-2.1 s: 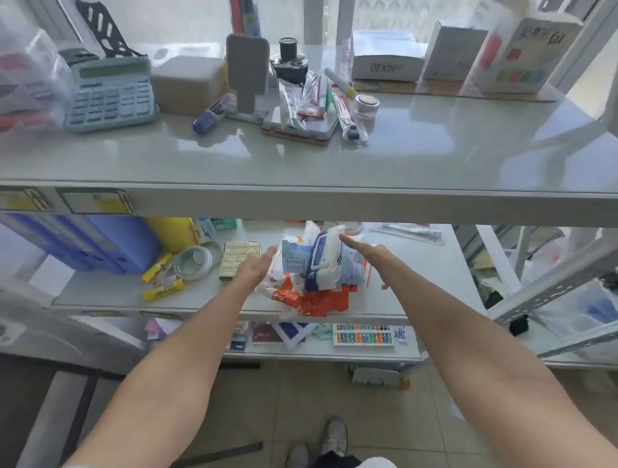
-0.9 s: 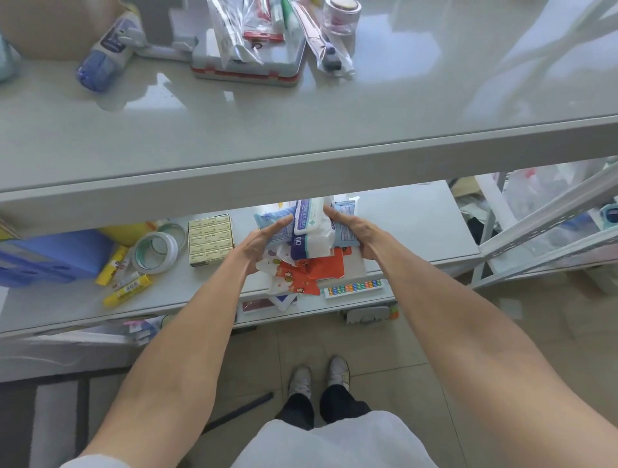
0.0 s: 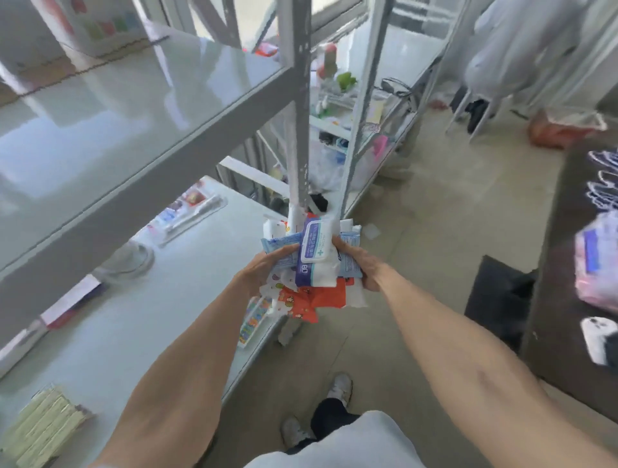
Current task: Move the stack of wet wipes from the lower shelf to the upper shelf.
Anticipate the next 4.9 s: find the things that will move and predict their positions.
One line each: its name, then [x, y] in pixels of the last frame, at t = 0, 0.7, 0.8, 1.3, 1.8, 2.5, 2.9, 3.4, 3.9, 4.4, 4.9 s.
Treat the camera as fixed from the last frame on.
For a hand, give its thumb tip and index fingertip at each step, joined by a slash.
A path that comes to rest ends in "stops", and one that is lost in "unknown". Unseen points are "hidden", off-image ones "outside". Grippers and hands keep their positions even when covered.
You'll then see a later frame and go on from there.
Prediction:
purple and white wet wipes pack: [317, 253] [486, 205] [489, 198] [487, 155] [504, 112] [533, 65] [518, 45] [485, 22] [444, 12] [420, 22] [415, 27]
small light blue wipes pack: [349, 251] [518, 224] [522, 214] [515, 165] [527, 118] [555, 67] [537, 45] [503, 17] outside [437, 3] [432, 7]
small light blue wipes pack: [281, 246] [450, 182] [454, 175] [457, 144] [476, 104] [506, 62] [494, 47] [461, 28] [418, 30] [396, 46] [391, 52]
orange and white wipes pack: [329, 294] [467, 250] [470, 242] [475, 195] [492, 147] [525, 96] [514, 73] [488, 46] [458, 27] [436, 31] [431, 35]
left hand: [297, 249]/[299, 251] [472, 189]/[462, 198] [476, 181]/[465, 191] [476, 144]/[468, 156] [498, 101]/[486, 117] [524, 58]/[516, 70] [506, 43]/[504, 49] [476, 20]/[469, 33] [433, 18]/[426, 31] [409, 30]/[400, 44] [401, 35]/[388, 55]
right hand: [328, 245]/[322, 251] [508, 200]/[487, 210] [511, 191]/[490, 203] [504, 148]/[492, 163] [521, 100]/[504, 123] [544, 60]/[533, 72] [528, 41]/[519, 53] [492, 15]/[482, 30] [444, 7]/[430, 25] [413, 21]/[404, 37] [411, 23]/[400, 40]

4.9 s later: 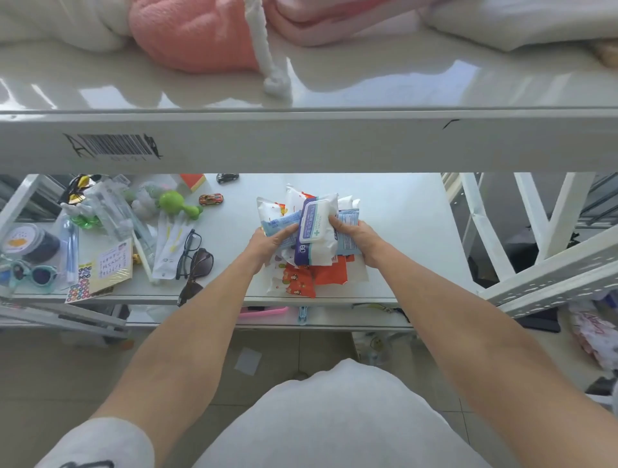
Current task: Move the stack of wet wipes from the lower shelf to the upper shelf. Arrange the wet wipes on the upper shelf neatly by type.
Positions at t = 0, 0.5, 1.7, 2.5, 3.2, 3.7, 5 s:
small light blue wipes pack: [348, 232] [350, 236] [436, 256] [444, 266] [440, 262] [438, 260] [459, 266]
small light blue wipes pack: [281, 228] [281, 228] [286, 225] [317, 190] [422, 245] [393, 267] [427, 263]
orange and white wipes pack: [331, 272] [346, 249] stops
left hand: [298, 222]/[286, 228] [285, 215]/[257, 210] [286, 220]/[278, 212] [312, 180]/[315, 190] [420, 251]/[405, 223] [395, 290]/[399, 259] [303, 217]/[293, 215]
right hand: [326, 219]/[327, 225] [340, 213]/[359, 216] [414, 266]/[432, 244] [332, 200]/[325, 208] [425, 259]/[419, 251] [432, 280]/[436, 257] [358, 230]/[356, 236]

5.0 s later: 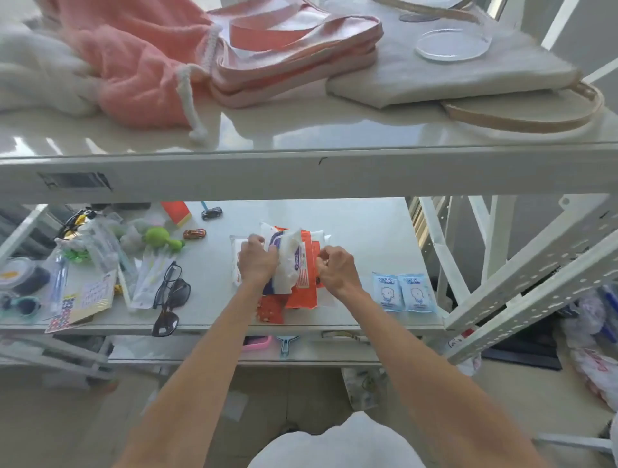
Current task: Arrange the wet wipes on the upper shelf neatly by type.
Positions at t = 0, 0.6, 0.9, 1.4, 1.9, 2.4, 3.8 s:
purple and white wet wipes pack: [282, 261] [302, 238] [360, 268] [348, 264] stops
purple and white wet wipes pack: hidden hidden hidden hidden [287, 287] [287, 287] [304, 277]
orange and white wipes pack: [306, 270] [306, 270] [306, 270] [306, 270] [284, 255] [257, 245] [261, 229]
orange and white wipes pack: [239, 259] [239, 259] [239, 259] [239, 259] [237, 256] [230, 271] [231, 264]
left hand: [271, 247]/[263, 246] [294, 245]/[296, 236] [281, 247]/[275, 246] [279, 253]/[257, 244] [257, 275]/[233, 266] [246, 235]/[240, 247] [308, 275]/[290, 268]
right hand: [320, 258]/[320, 263] [300, 225]/[316, 227] [363, 255]/[377, 258] [323, 252]/[332, 262] [280, 246]/[296, 256] [269, 226]/[279, 240] [348, 275]/[342, 272]

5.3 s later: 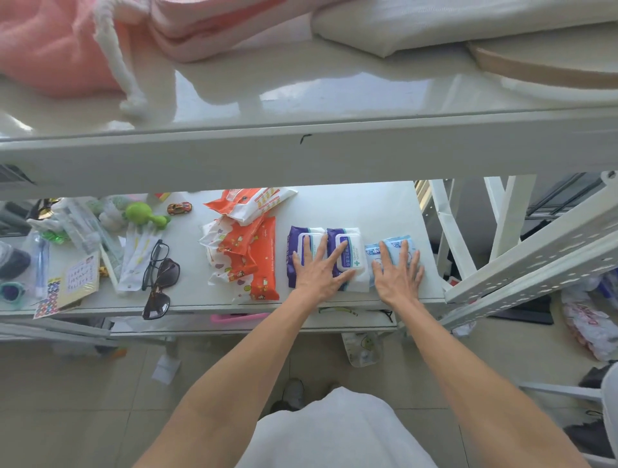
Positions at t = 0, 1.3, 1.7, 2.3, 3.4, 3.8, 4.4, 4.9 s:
purple and white wet wipes pack: [347, 258] [222, 268] [222, 268] [222, 268] [222, 268] [222, 268] hidden hidden
purple and white wet wipes pack: [307, 256] [255, 256] stops
orange and white wipes pack: [260, 270] [260, 270] [260, 270] [260, 270] [239, 298] [292, 244] [290, 235] [208, 239]
orange and white wipes pack: [237, 241] [237, 241] [237, 241] [237, 241] [237, 241] [237, 241] [233, 230] [251, 244]
orange and white wipes pack: hidden hidden [231, 216] [252, 219] [247, 230] stops
orange and white wipes pack: [249, 204] [229, 199] [212, 199] stops
orange and white wipes pack: [218, 261] [149, 269] [154, 267] [115, 241] [162, 286] [182, 288] [169, 275] [169, 275]
left hand: [355, 269]/[343, 240] [212, 262]/[207, 275] [201, 276]/[194, 272] [161, 246]/[153, 246] [200, 288]/[194, 285] [207, 296]/[202, 297] [212, 243]/[202, 245] [202, 260]/[207, 274]
right hand: [375, 261]/[384, 243] [237, 194]/[259, 216] [249, 189]/[250, 187] [244, 247]/[262, 235] [232, 321]/[256, 304] [289, 264]/[308, 250] [295, 245]/[311, 238] [235, 243]/[238, 248]

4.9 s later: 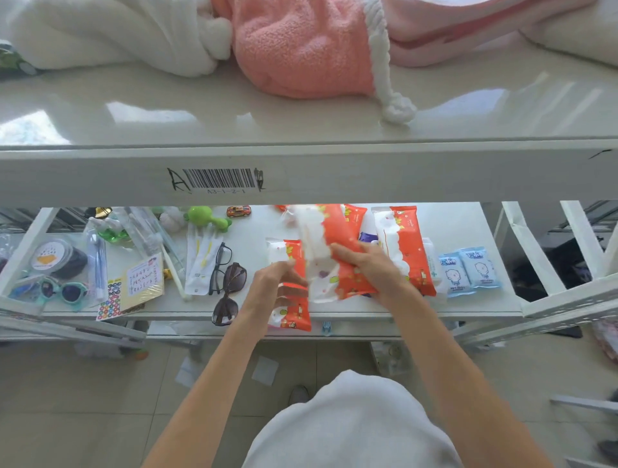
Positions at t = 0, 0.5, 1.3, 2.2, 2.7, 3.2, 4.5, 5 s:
orange and white wipes pack: [333, 251] [410, 252] hidden hidden hidden hidden hidden [412, 247]
orange and white wipes pack: [354, 218] [343, 236] [400, 235] [415, 243] [415, 243] [415, 243] [398, 231] [314, 271]
orange and white wipes pack: [304, 204] [304, 204] [304, 204] [312, 197] [317, 202] [302, 265] [281, 256] [275, 258]
orange and white wipes pack: [289, 283] [289, 283] [289, 283] [289, 283] [289, 283] [277, 301] hidden hidden
left hand: [296, 267]/[301, 282] [344, 249]/[315, 239] [357, 249]/[356, 250] [309, 218]/[296, 197] [293, 211]/[297, 216] [273, 268]/[272, 263] [302, 275]/[255, 243] [299, 266]/[248, 243]
right hand: [331, 251]/[330, 256] [410, 245]/[417, 258] [395, 224]/[401, 228] [448, 228]/[453, 228] [347, 226]/[350, 237] [298, 261]/[307, 260] [388, 223]/[423, 218] [319, 273]/[331, 273]

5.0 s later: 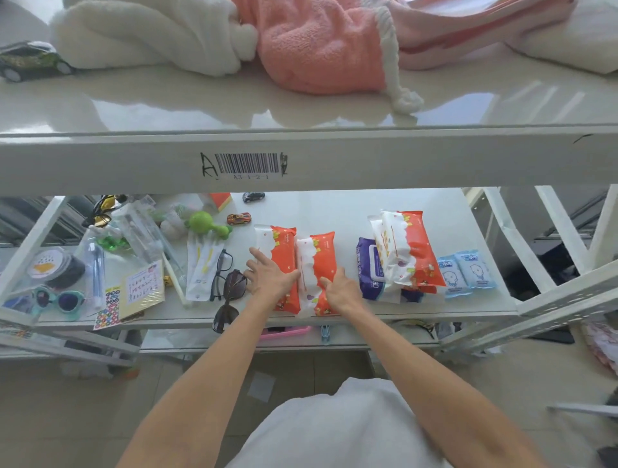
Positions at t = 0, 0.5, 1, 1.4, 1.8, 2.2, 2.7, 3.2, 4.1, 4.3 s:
orange and white wipes pack: hidden hidden [401, 252] [401, 252] [397, 252] [324, 242] [281, 259] [280, 261] [286, 257] [279, 256]
orange and white wipes pack: [410, 249] [407, 249] [339, 254] [323, 265] [325, 264] [325, 264] [321, 268] [324, 269] [328, 259] [325, 255]
left hand: [301, 270]/[250, 248] [306, 271]/[254, 247] [305, 270]/[257, 248] [288, 254]/[256, 249] [339, 304]/[303, 250] [275, 245]/[262, 254] [270, 253]/[260, 247] [281, 242]/[265, 258] [292, 243]/[285, 254] [280, 243]/[281, 251]
right hand: [321, 277]/[332, 277] [397, 244]/[427, 258] [336, 255]/[357, 251] [328, 252]/[342, 259] [392, 252]/[413, 259] [320, 233]/[338, 236] [318, 250]/[326, 253] [324, 249]/[335, 266] [318, 245]/[316, 254] [313, 242]/[310, 249]

